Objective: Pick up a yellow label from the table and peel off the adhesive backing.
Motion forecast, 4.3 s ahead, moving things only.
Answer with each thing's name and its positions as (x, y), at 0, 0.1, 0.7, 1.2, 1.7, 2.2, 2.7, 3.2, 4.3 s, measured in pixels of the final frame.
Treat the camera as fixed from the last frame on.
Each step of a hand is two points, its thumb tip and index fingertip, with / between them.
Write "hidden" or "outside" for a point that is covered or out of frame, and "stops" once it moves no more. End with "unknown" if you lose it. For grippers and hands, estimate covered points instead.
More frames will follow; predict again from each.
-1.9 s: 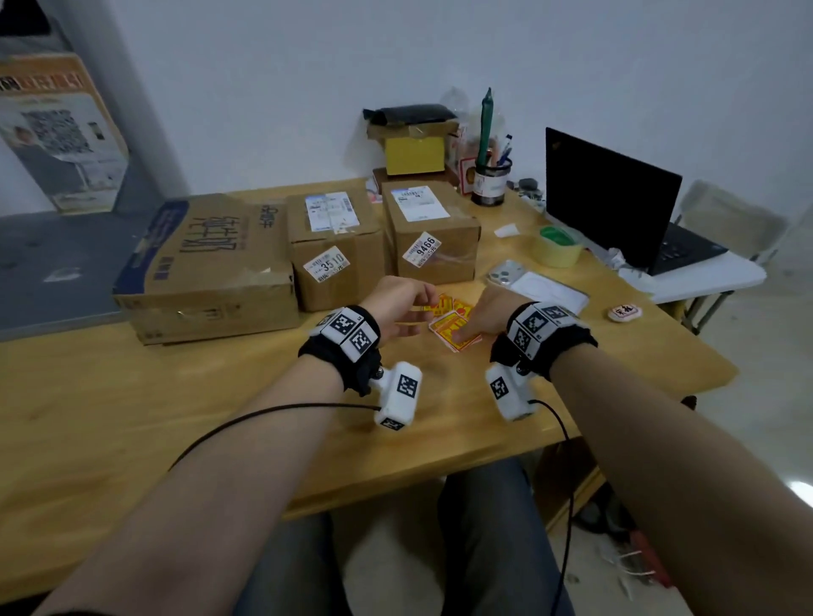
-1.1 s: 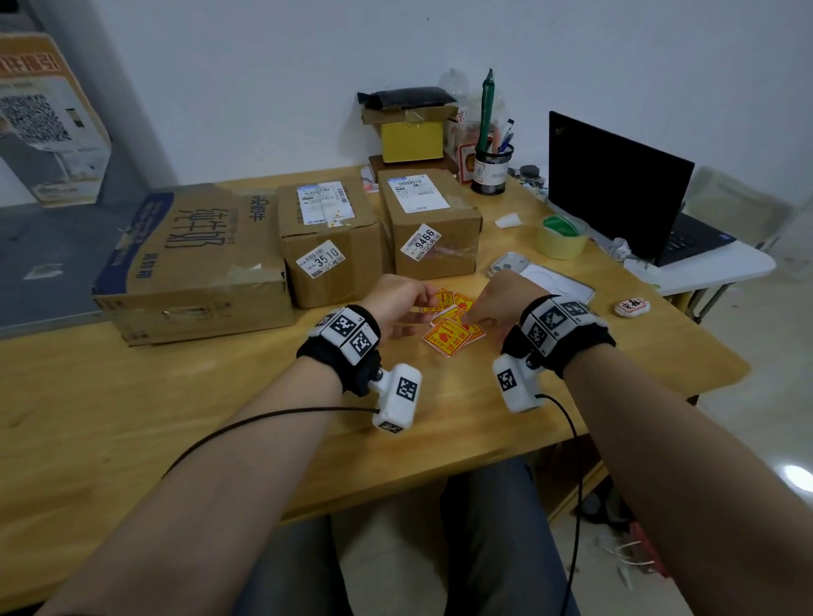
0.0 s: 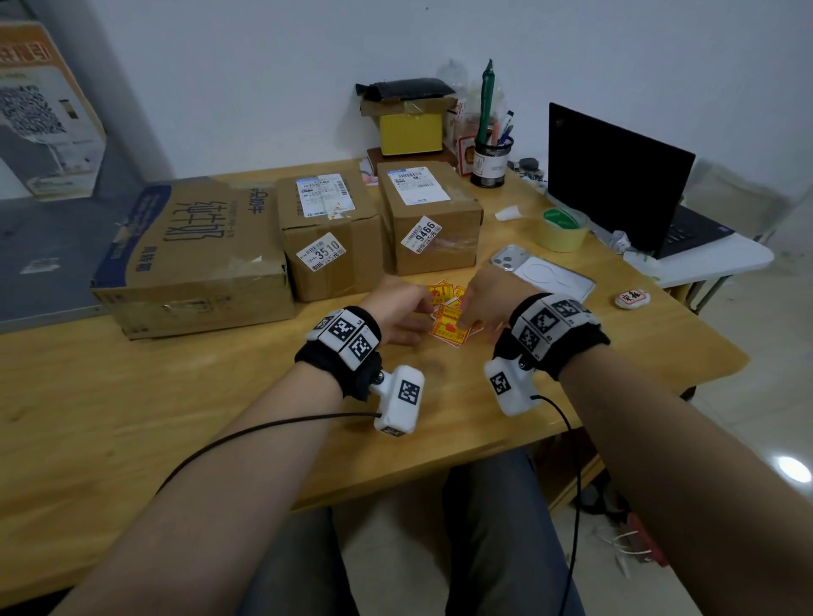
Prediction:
yellow fragile label: (448, 325) (453, 316) (383, 158) (361, 157) (353, 153) (350, 139) (349, 137) (350, 132) (352, 140)
left hand: (431, 302)/(436, 302) (434, 294)/(439, 290) (374, 170)/(374, 175) (336, 142)/(347, 150) (334, 144)/(338, 144) (338, 140)/(352, 145) (339, 140)/(355, 145) (340, 130)/(356, 141) (348, 138)/(361, 147)
right hand: (455, 330)/(467, 318) (462, 312)/(465, 304) (399, 159)/(397, 164) (372, 146)/(367, 134) (356, 147)/(358, 151) (354, 151)/(355, 146) (356, 149)/(356, 143) (359, 147)/(358, 141) (350, 131)/(356, 142)

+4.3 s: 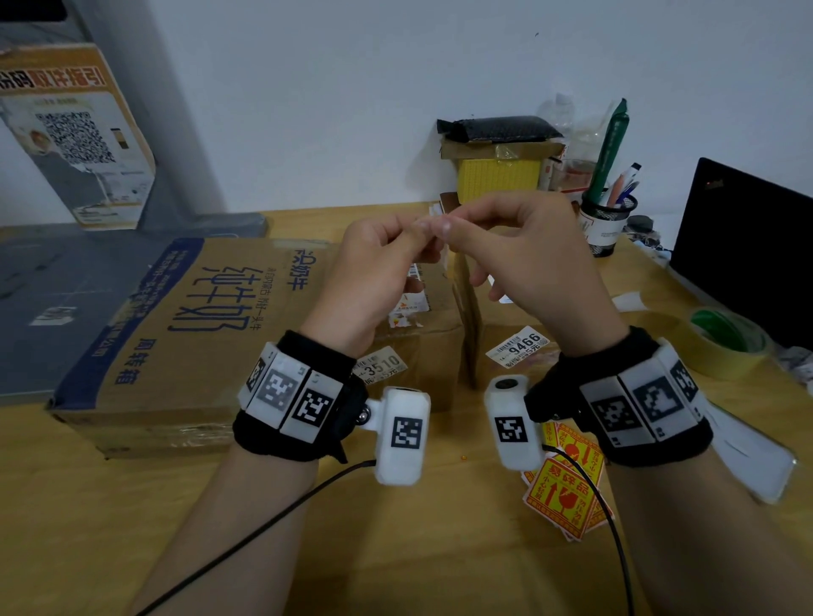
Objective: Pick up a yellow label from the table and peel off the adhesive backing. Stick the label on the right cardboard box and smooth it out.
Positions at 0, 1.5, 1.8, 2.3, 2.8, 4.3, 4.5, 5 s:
yellow fragile label: (440, 225) (505, 209) (503, 203) (493, 237) (538, 238) (530, 284) stops
white backing paper: hidden (415, 249) (453, 346) hidden hidden hidden hidden hidden
left hand: (433, 217)/(450, 232) (385, 229)/(393, 243) (455, 291)/(459, 300) (483, 258)/(486, 231) (514, 241)/(514, 218) (508, 273)/(509, 258) (504, 270)/(518, 261) (509, 280)/(519, 270)
right hand: (439, 212)/(445, 226) (548, 197)/(534, 214) (554, 190)/(539, 203) (506, 215)/(498, 238) (541, 228)/(549, 252) (523, 274)/(538, 286) (525, 273)/(537, 287) (529, 272)/(544, 270)

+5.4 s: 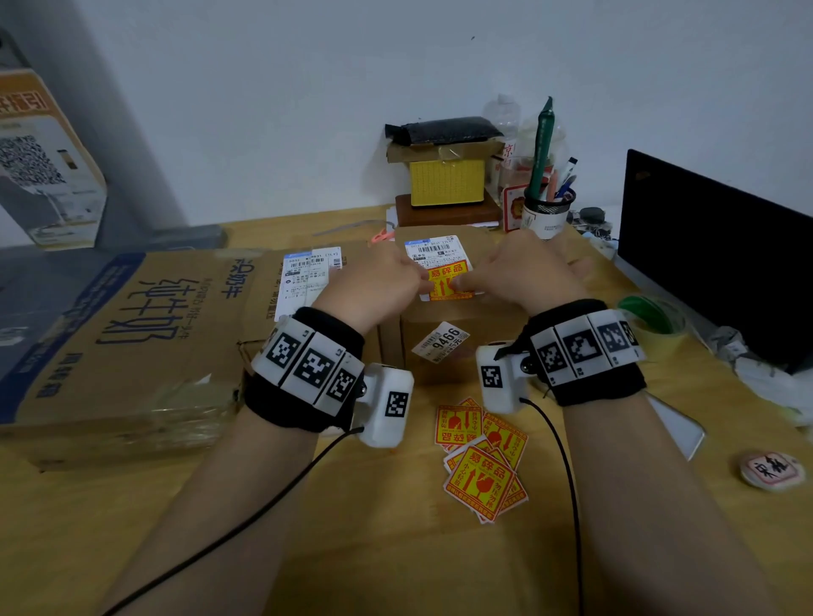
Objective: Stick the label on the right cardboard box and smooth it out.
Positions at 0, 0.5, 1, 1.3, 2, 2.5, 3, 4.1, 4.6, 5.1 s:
yellow fragile label: (447, 281) (415, 293) stops
left hand: (430, 277)/(443, 284) (403, 260)/(425, 264) (432, 281)/(428, 285) (421, 282)/(424, 289) (428, 289)/(416, 285) (425, 287)/(414, 283) (419, 283)/(414, 285) (426, 284)/(422, 280) (354, 255)/(383, 242) (361, 306)/(398, 311)
right hand: (434, 282)/(474, 284) (464, 234)/(456, 269) (436, 273)/(441, 314) (433, 267)/(435, 305) (448, 280)/(441, 311) (460, 284)/(474, 314) (465, 274)/(477, 304) (479, 300)/(476, 318) (457, 285)/(443, 271) (464, 380)/(479, 380)

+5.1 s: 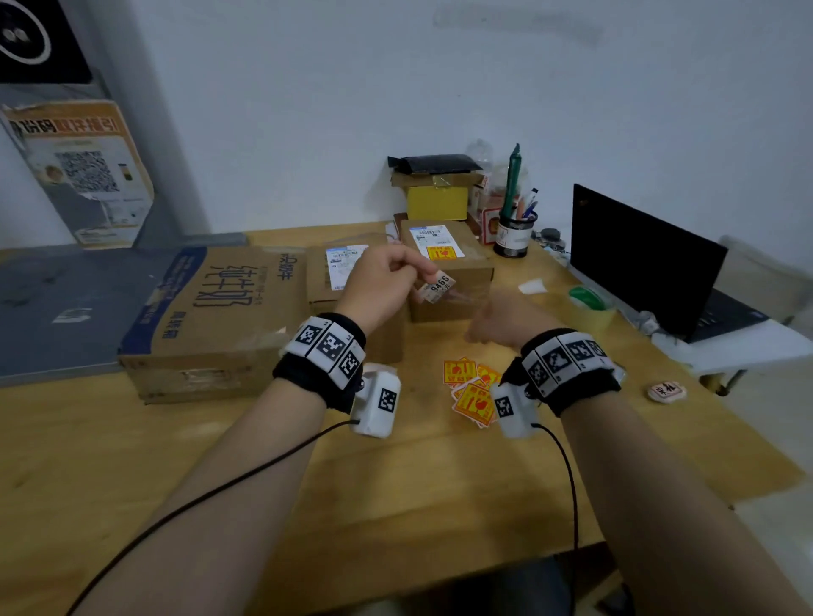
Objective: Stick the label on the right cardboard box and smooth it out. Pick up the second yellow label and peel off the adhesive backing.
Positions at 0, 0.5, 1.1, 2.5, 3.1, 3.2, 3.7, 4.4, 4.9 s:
yellow fragile label: hidden (474, 402) (475, 385) (459, 337) (453, 322) (455, 322) (459, 327) (459, 337) (446, 330)
left hand: (403, 273)/(429, 275) (428, 335)/(452, 338) (414, 332)/(441, 335) (448, 334)/(448, 343) (434, 314)/(439, 330) (437, 313)/(442, 331) (445, 314)/(449, 313) (455, 321)/(448, 320) (437, 319)/(435, 323)
right hand: (464, 335)/(475, 336) (467, 424)/(487, 388) (478, 397)/(493, 376) (466, 320)/(467, 328) (462, 316)/(466, 327) (464, 314)/(468, 327) (469, 318)/(483, 333) (467, 329)/(484, 345) (474, 347)/(486, 361)

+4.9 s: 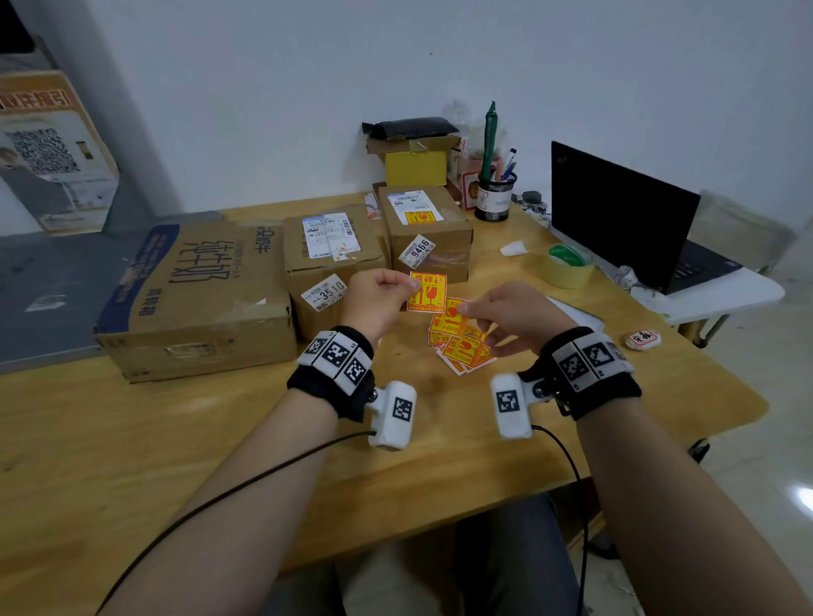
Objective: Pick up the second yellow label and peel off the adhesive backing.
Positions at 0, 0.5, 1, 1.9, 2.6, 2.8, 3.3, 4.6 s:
yellow fragile label: (427, 292) (391, 243) (356, 199) (360, 183) (363, 182) (363, 185) (371, 188) (370, 190)
yellow fragile label: (453, 318) (447, 354) stops
left hand: (418, 281)/(415, 286) (380, 231)/(368, 223) (339, 183)/(348, 179) (349, 175)/(357, 173) (355, 176)/(361, 173) (356, 177)/(363, 172) (363, 176)/(368, 173) (356, 178)/(367, 177)
right hand: (456, 307)/(468, 320) (404, 231)/(406, 245) (356, 190)/(362, 194) (366, 176)/(361, 182) (369, 175)/(365, 181) (371, 175)/(367, 181) stops

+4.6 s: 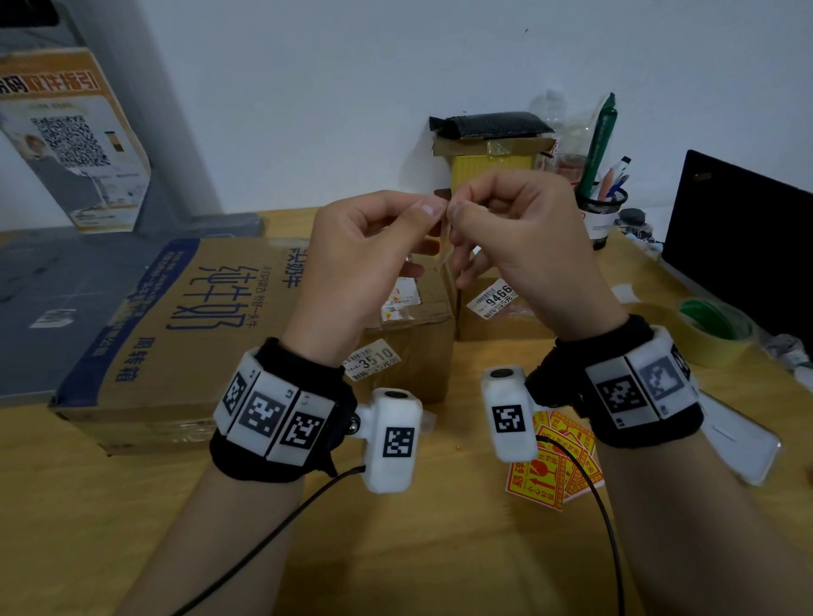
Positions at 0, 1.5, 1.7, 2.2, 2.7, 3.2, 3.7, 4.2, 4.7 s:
yellow fragile label: (446, 229) (437, 231) (435, 231) (434, 232) (436, 234) (445, 231) (430, 215) (397, 219) (385, 241)
white backing paper: hidden hidden hidden hidden hidden hidden (446, 205) (440, 227) (512, 306)
left hand: (427, 210)/(444, 208) (419, 207)/(441, 204) (418, 205)/(439, 205) (421, 209)/(438, 205) (427, 215)/(440, 208) (434, 215)/(444, 210) (408, 210)/(422, 222) (367, 204)/(375, 220) (357, 214)/(364, 226)
right hand: (451, 209)/(447, 220) (442, 202)/(443, 213) (441, 205)/(441, 212) (444, 206)/(440, 215) (449, 207)/(443, 216) (449, 214)/(443, 223) (459, 217)/(454, 227) (470, 232)/(469, 253) (487, 272)/(507, 273)

